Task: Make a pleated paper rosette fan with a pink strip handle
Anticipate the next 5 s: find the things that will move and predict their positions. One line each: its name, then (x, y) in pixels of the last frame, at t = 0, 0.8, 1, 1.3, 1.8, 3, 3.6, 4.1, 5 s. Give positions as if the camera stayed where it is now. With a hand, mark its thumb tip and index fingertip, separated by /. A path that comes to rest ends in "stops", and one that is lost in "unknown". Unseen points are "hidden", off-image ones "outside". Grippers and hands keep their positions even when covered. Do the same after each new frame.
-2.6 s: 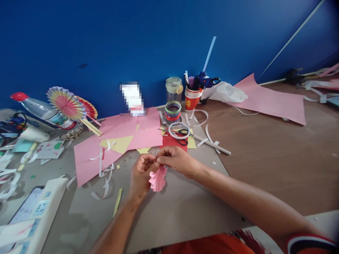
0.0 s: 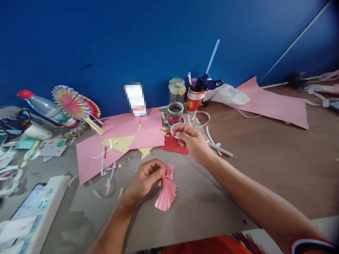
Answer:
pink pleated paper fan: (167, 189) (165, 180) (166, 175) (165, 174) (165, 174) (171, 178) (167, 176) (170, 177) (173, 174)
left hand: (166, 170)/(163, 175) (159, 161)/(159, 162) (158, 160)/(157, 159) (158, 161)/(159, 161) (160, 160)/(156, 155) (154, 160)/(157, 158) (163, 162)/(159, 158) (161, 162)/(164, 165) (161, 162)/(161, 167)
right hand: (176, 134)/(173, 130) (166, 161)/(159, 163) (164, 161)/(158, 159) (163, 163)/(164, 166) (163, 162)/(162, 167) (163, 161)/(164, 166) (164, 159)/(166, 163) stops

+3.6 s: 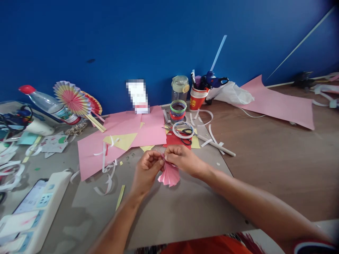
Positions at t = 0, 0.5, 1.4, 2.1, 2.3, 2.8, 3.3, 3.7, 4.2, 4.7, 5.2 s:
pink pleated paper fan: (169, 174) (173, 175) (175, 173) (169, 175) (166, 168) (156, 163) (166, 162) (172, 166) (163, 163) (168, 157) (157, 166)
left hand: (165, 160)/(161, 156) (163, 160)/(166, 163) (164, 160)/(163, 165) (165, 162)/(162, 167) (160, 159)/(163, 161) (149, 154)/(151, 162) (159, 164)/(160, 168) (162, 169)/(164, 171) (153, 164)/(149, 165) (155, 158)/(150, 160) (151, 153)/(151, 156)
right hand: (166, 158)/(168, 162) (167, 158)/(167, 163) (167, 158)/(169, 162) (168, 158)/(168, 162) (167, 159)/(168, 162) (169, 151)/(173, 153) (169, 147)/(173, 149) (168, 147)/(171, 149) (169, 144)/(174, 147) (170, 140)/(173, 144) (167, 150)/(162, 147)

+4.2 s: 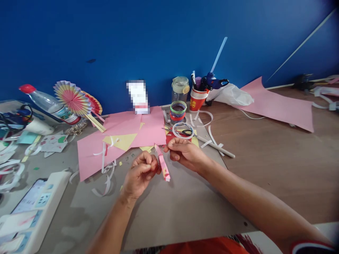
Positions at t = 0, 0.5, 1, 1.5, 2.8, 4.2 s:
pink pleated paper fan: (163, 164) (168, 158) (156, 167) (170, 164) (160, 160) (169, 160)
left hand: (152, 165)/(148, 166) (154, 159)/(150, 161) (151, 154)/(151, 157) (161, 155)/(159, 165) (156, 152)/(152, 164) (167, 164)/(165, 167)
right hand: (168, 145)/(173, 148) (170, 141)/(172, 145) (167, 151)/(162, 148) (164, 154)/(161, 154) (165, 162)/(162, 162) (173, 145)/(171, 139)

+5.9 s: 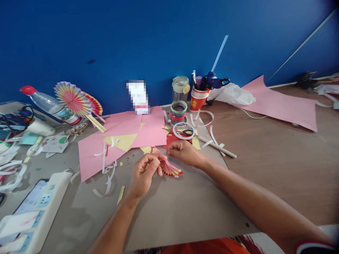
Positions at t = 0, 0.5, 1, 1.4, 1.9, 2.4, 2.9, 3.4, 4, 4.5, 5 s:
pink pleated paper fan: (168, 167) (166, 167) (167, 174) (168, 176) (168, 177) (167, 171) (161, 174) (161, 175) (163, 169) (162, 173) (161, 168)
left hand: (158, 160)/(160, 165) (161, 160)/(161, 152) (163, 164)/(164, 166) (159, 158)/(156, 163) (163, 162)/(161, 166) (161, 161)/(157, 162) (158, 161)/(160, 162) (159, 161)/(159, 158) (154, 161)/(149, 154) (155, 162)/(158, 159) (152, 162)/(151, 157)
right hand: (168, 153)/(170, 156) (166, 158)/(167, 163) (167, 160)/(159, 160) (169, 154)/(160, 154) (169, 159)/(168, 163) (168, 163)/(168, 167) (167, 158)/(161, 162) (162, 160)/(163, 163) (162, 158)/(160, 159) (162, 159)/(160, 161) (167, 155)/(169, 157)

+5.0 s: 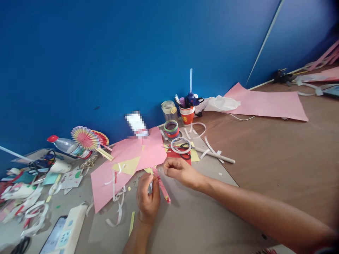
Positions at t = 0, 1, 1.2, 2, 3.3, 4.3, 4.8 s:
pink pleated paper fan: (162, 187) (168, 191) (167, 194) (165, 188) (171, 189) (171, 183) (171, 189)
left hand: (155, 182)/(152, 177) (159, 184)/(161, 180) (158, 184)/(159, 179) (159, 190)/(161, 189) (162, 175)/(163, 178) (159, 179)/(160, 171) (160, 181)/(161, 177)
right hand: (165, 173)/(167, 175) (176, 167)/(172, 167) (170, 177)/(164, 179) (173, 163)/(172, 167) (167, 165)/(164, 165) (165, 176)/(168, 180) (165, 173)/(166, 174)

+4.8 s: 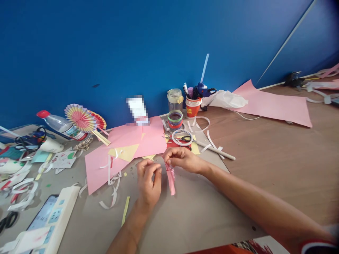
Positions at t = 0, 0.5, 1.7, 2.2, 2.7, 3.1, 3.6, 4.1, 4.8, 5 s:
pink pleated paper fan: (171, 178) (168, 182) (162, 177) (163, 180) (158, 186) (158, 185) (169, 175) (172, 180) (157, 164) (158, 162)
left hand: (159, 169)/(161, 166) (167, 168)/(165, 170) (156, 165)/(154, 168) (151, 166)/(148, 158) (152, 165)/(152, 168) (152, 165)/(152, 167) (149, 163)/(149, 159) (167, 172)/(170, 168) (152, 161)/(153, 163) (154, 162)/(153, 164)
right hand: (167, 162)/(166, 163) (164, 169)/(163, 171) (163, 171)/(159, 155) (162, 173)/(156, 157) (171, 174)/(165, 168) (168, 173)/(162, 174) (175, 160)/(172, 164) (173, 164)/(172, 170) (187, 142)/(180, 139) (187, 142)/(181, 138)

